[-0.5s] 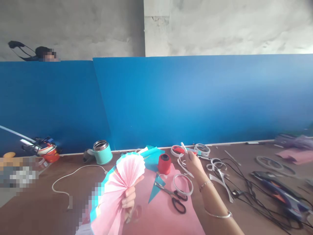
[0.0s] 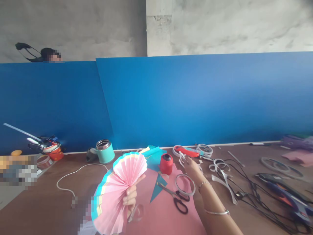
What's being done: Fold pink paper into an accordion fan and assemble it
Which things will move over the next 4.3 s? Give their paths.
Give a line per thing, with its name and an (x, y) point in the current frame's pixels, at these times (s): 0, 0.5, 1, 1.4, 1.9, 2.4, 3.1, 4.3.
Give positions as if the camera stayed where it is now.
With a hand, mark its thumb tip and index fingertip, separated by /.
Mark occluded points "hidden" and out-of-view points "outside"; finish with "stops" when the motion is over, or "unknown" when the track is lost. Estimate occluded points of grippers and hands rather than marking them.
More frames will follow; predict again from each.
pink pleated paper fan: (119, 189) (131, 188) (144, 187) (147, 190) (146, 190) (147, 189) (146, 189) (145, 187)
white marker pen: (183, 156) (184, 153) (188, 153) (169, 167) (171, 166) (168, 166) (165, 170) (170, 166)
right hand: (183, 160)/(181, 158) (185, 158)/(182, 157) (180, 150)/(180, 152) (164, 164)/(161, 167) (165, 163)/(162, 166) (163, 164)/(161, 167) (161, 167)/(158, 170) (164, 164)/(162, 167)

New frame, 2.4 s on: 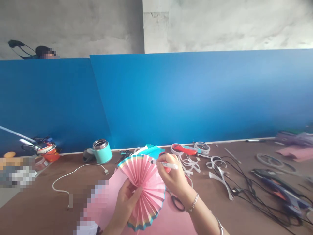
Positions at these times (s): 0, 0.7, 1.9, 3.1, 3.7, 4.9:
pink pleated paper fan: (144, 188) (144, 188) (142, 186) (141, 185) (141, 185) (139, 183)
left hand: (143, 185)/(142, 177) (144, 185)/(142, 177) (140, 184)/(139, 175) (137, 182)/(136, 173) (139, 183)/(138, 174) (137, 181)/(135, 172)

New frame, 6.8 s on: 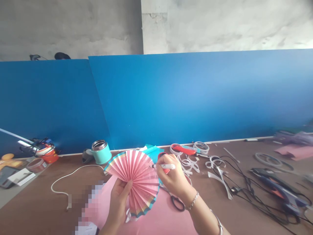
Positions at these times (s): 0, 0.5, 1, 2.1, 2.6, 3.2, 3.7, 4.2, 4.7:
white marker pen: (164, 166) (168, 166) (166, 166) (164, 167) (159, 171) (163, 169) (162, 170) (159, 172) (161, 171)
right hand: (161, 165)/(161, 171) (162, 163)/(161, 168) (162, 165)/(162, 170) (161, 166)/(161, 171) (158, 170)/(157, 174) (159, 169)/(159, 173) (160, 170)/(159, 173) (157, 172)/(156, 175) (159, 172)/(158, 176)

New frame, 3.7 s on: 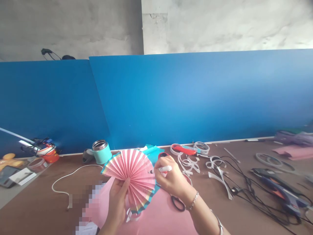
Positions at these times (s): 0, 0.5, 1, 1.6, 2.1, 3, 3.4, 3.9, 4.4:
white marker pen: (162, 170) (159, 172) (162, 171) (162, 169) (161, 171) (160, 172) (158, 174) (160, 172) (156, 176)
right hand: (160, 170)/(159, 173) (157, 172)/(156, 175) (159, 172)/(158, 176) (160, 171)/(159, 174) (158, 173)/(157, 176) (158, 173)/(156, 176) (157, 175)/(155, 178) (156, 175)/(156, 178) (156, 178)/(154, 180)

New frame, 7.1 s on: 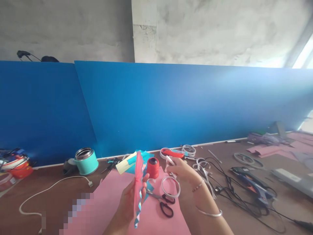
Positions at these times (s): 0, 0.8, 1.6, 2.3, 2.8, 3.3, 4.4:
pink pleated paper fan: hidden (137, 181) (144, 183) (121, 166) (126, 165) (135, 175) (128, 160)
white marker pen: (170, 161) (156, 163) (160, 162) (167, 170) (166, 172) stops
right hand: (168, 169)/(166, 169) (161, 153)/(157, 166) (154, 160)/(147, 167) (171, 154)/(170, 157) (172, 164)/(171, 160) (155, 161)/(145, 170) (144, 171)/(145, 173)

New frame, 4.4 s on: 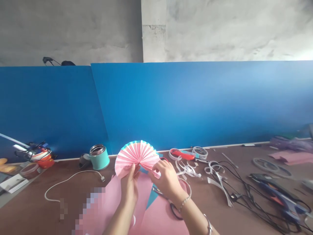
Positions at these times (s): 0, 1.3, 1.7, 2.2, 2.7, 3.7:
pink pleated paper fan: (138, 159) (143, 159) (147, 161) (148, 162) (148, 161) (134, 172)
left hand: (135, 164)/(134, 163) (143, 167)/(145, 163) (148, 169)/(150, 163) (149, 170)/(154, 166) (148, 170)/(153, 165) (130, 219)/(132, 211)
right hand: (154, 171)/(155, 172) (152, 170)/(152, 169) (156, 169)/(155, 170) (158, 170)/(157, 171) (159, 171)/(155, 169) (145, 177)/(140, 174)

